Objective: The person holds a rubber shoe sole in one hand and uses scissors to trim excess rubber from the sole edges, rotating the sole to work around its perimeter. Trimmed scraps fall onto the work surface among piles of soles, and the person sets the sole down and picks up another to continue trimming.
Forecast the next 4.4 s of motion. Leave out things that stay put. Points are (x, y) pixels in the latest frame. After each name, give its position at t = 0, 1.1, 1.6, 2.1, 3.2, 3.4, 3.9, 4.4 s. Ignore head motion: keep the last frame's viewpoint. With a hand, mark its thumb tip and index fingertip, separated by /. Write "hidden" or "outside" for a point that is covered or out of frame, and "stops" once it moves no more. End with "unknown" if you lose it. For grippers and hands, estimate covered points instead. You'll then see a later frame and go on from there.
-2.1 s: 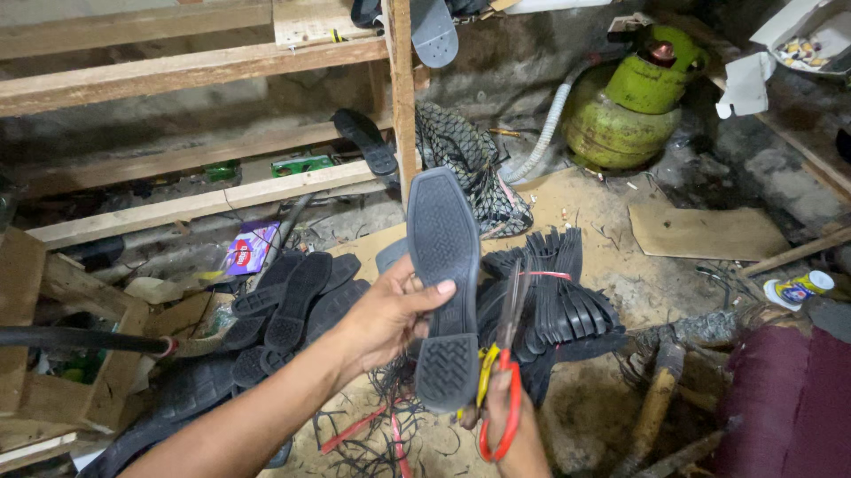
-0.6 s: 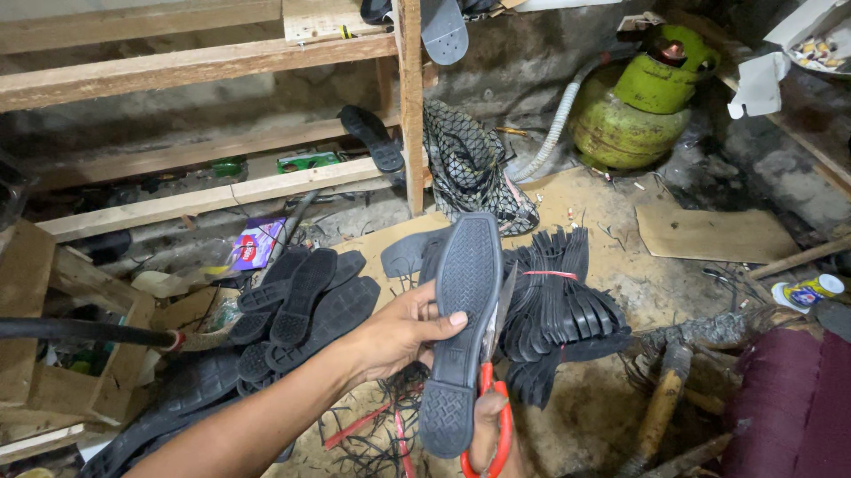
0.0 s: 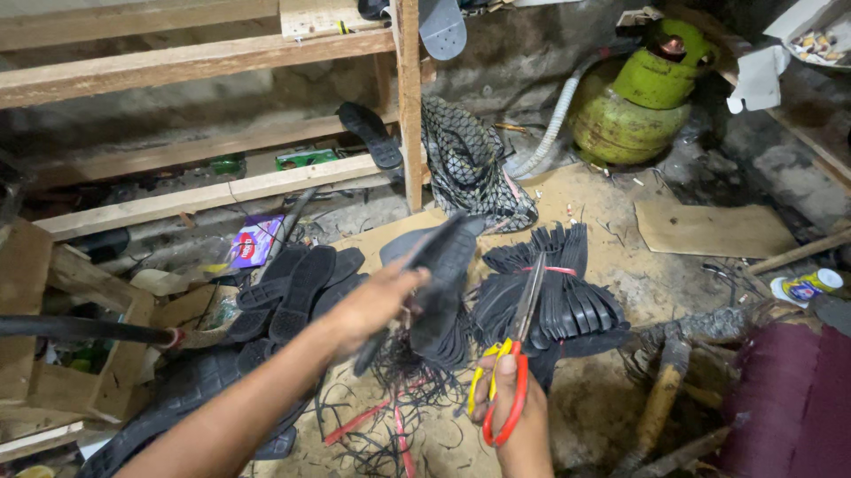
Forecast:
scissors with red and yellow handles: (513, 345) (490, 353) (488, 356) (492, 353) (540, 343) (520, 344) (472, 372) (477, 368)
black rubber shoe sole: (412, 285) (313, 292) stops
black rubber shoe sole: (445, 292) (445, 292) (445, 290) (447, 294) (472, 323) (460, 289) (415, 234) (421, 231)
left hand: (425, 275)/(430, 236) (427, 359)/(453, 334) (413, 350)/(443, 331) (438, 348)/(439, 314) (468, 339)/(483, 309) (463, 300)/(467, 259) (436, 259)/(411, 197) (442, 262)/(427, 204)
right hand: (510, 356)/(484, 363) (469, 368)/(468, 379) (468, 372)/(469, 388) (471, 373)/(474, 392) (495, 370)/(512, 353) (491, 368)/(495, 355) (496, 434)/(436, 369) (484, 404)/(451, 381)

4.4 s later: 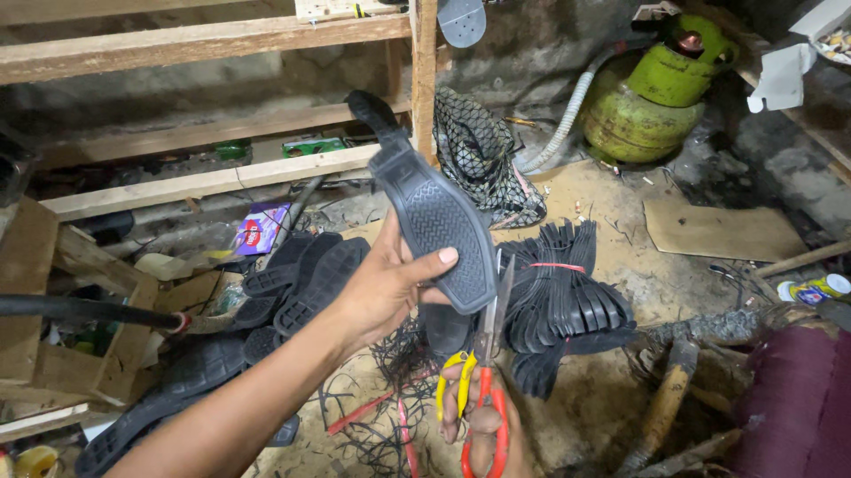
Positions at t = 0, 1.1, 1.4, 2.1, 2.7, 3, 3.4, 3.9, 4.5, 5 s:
black rubber shoe sole: (432, 223) (446, 233) (453, 250) (449, 249) (448, 268) (457, 288) (463, 303) (467, 303) (462, 302) (451, 308)
left hand: (453, 255)/(439, 196) (448, 272)/(452, 210) (448, 291)/(459, 222) (444, 269)/(448, 206) (447, 263)/(453, 213) (459, 282)/(462, 233) (464, 296)/(469, 249) (461, 288)/(470, 266) (458, 278)/(476, 263) (457, 292)/(472, 264)
right hand: (488, 399)/(455, 375) (467, 412)/(456, 382) (476, 400)/(458, 376) (483, 417)/(455, 376) (475, 411)/(459, 382) (485, 401)/(458, 368) (481, 392)/(461, 357) (497, 407)/(461, 356) (483, 397)/(469, 364) (484, 391)/(470, 362)

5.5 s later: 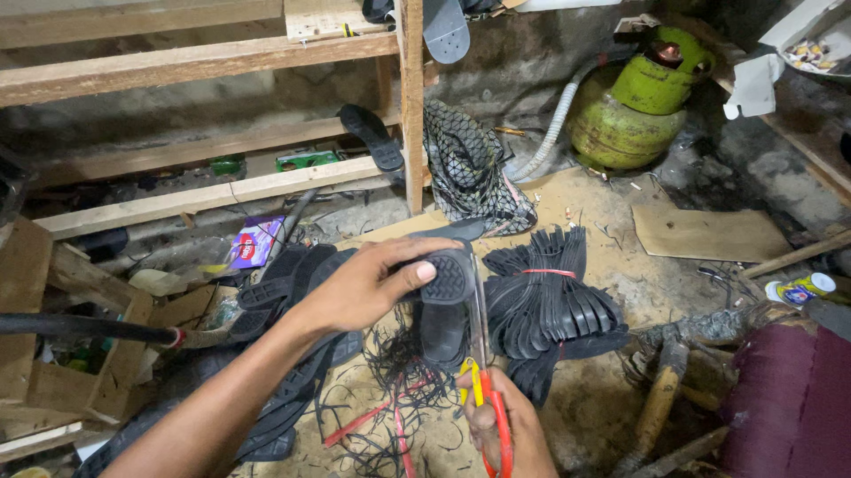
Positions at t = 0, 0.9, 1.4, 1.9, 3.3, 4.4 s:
scissors with red and yellow handles: (481, 368) (478, 357) (472, 366) (472, 367) (459, 379) (466, 375)
black rubber shoe sole: (425, 279) (449, 256) (422, 253) (435, 258) (429, 237) (443, 267)
left hand: (435, 273)/(457, 247) (429, 272)/(437, 249) (448, 276)/(456, 254) (449, 273)/(450, 246) (426, 283)/(437, 218) (435, 310)/(455, 250)
right hand: (473, 407)/(461, 384) (467, 386)/(459, 374) (475, 365)/(432, 365) (480, 411)/(446, 379) (458, 418)/(436, 393) (468, 417)/(446, 391)

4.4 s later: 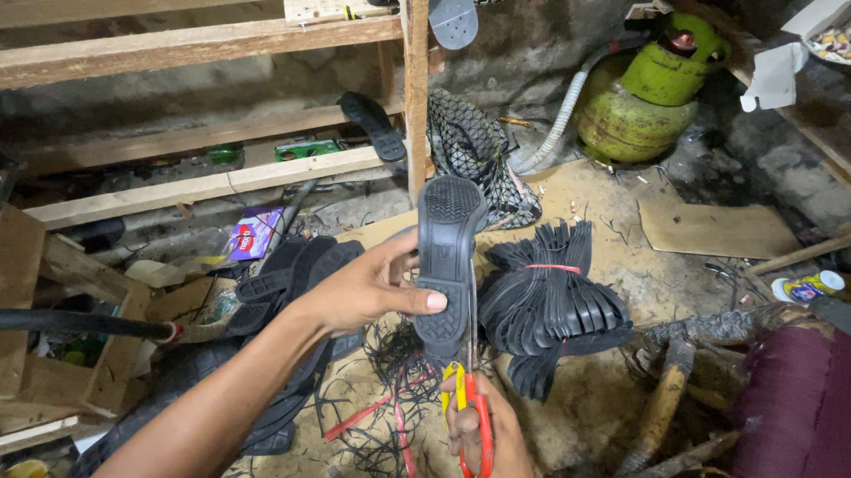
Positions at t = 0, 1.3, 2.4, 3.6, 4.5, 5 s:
scissors with red and yellow handles: (468, 372) (497, 378) (499, 356) (498, 345) (496, 349) (519, 334)
black rubber shoe sole: (447, 263) (469, 285) (467, 311) (446, 310) (419, 281) (287, 289)
left hand: (438, 307)/(458, 246) (465, 312)/(460, 248) (451, 319)/(463, 257) (447, 296)/(460, 261) (419, 279)/(428, 249) (432, 355)/(437, 312)
right hand: (469, 414)/(447, 386) (495, 412)/(459, 366) (499, 401)/(473, 375) (508, 372)/(470, 358) (490, 375)/(483, 380) (505, 357)/(498, 371)

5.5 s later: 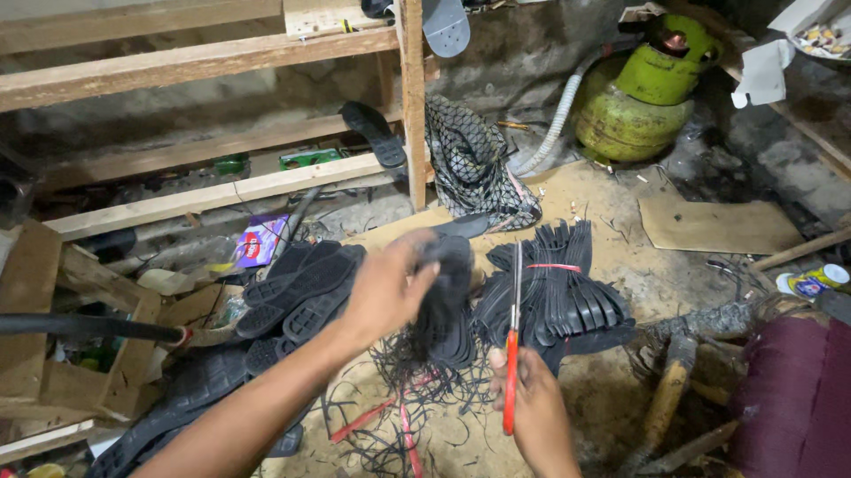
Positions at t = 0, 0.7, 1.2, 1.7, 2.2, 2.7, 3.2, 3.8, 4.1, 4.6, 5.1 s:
scissors with red and yellow handles: (512, 335) (497, 347) (482, 361) (482, 361) (486, 359) (491, 354) (503, 354) (501, 363) (500, 363) (491, 350) (475, 364)
black rubber shoe sole: (444, 292) (442, 305) (439, 311) (435, 317) (439, 314) (440, 308) (429, 308) (398, 302) (399, 307) (420, 212) (412, 251)
left hand: (426, 273)/(425, 243) (458, 287)/(465, 250) (457, 283)/(460, 247) (454, 276)/(459, 244) (455, 285)/(460, 242) (458, 295)/(465, 249) (454, 311)/(472, 267) (417, 306)/(445, 266) (415, 309)/(438, 274) (407, 240)/(389, 211) (451, 270)/(437, 236)
right hand: (497, 365)/(497, 360) (484, 384)/(475, 357) (492, 404)/(461, 370) (487, 406)/(457, 371) (486, 400)/(462, 374) (484, 394)/(465, 371) (514, 394)/(473, 365) (502, 401)/(490, 391) (503, 400)/(496, 387) (479, 380)/(472, 371) (463, 401)/(434, 353)

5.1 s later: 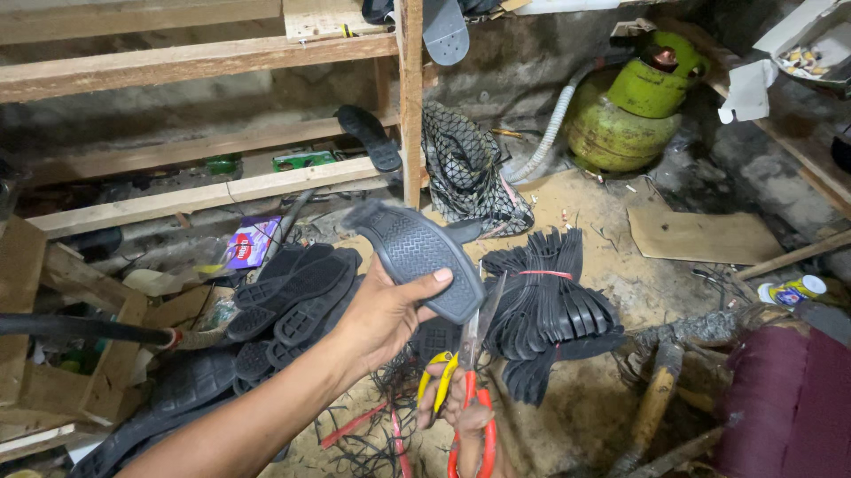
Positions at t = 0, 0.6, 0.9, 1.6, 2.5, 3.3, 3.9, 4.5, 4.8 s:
black rubber shoe sole: (419, 256) (426, 258) (418, 242) (435, 265) (434, 272) (433, 288) (442, 274) (442, 310) (441, 307)
left hand: (446, 275)/(432, 241) (449, 281)/(432, 228) (443, 276)/(432, 225) (446, 304)/(443, 245) (437, 316)/(449, 250) (436, 271)/(447, 236) (446, 276)/(457, 243) (446, 296)/(449, 251) (450, 293)/(449, 247)
right hand: (454, 406)/(426, 358) (485, 420)/(436, 373) (455, 410)/(445, 386) (467, 404)/(447, 382) (474, 405)/(450, 385) (460, 410)/(452, 385) (465, 403)/(451, 387) (477, 406)/(453, 372) (479, 412)/(457, 363)

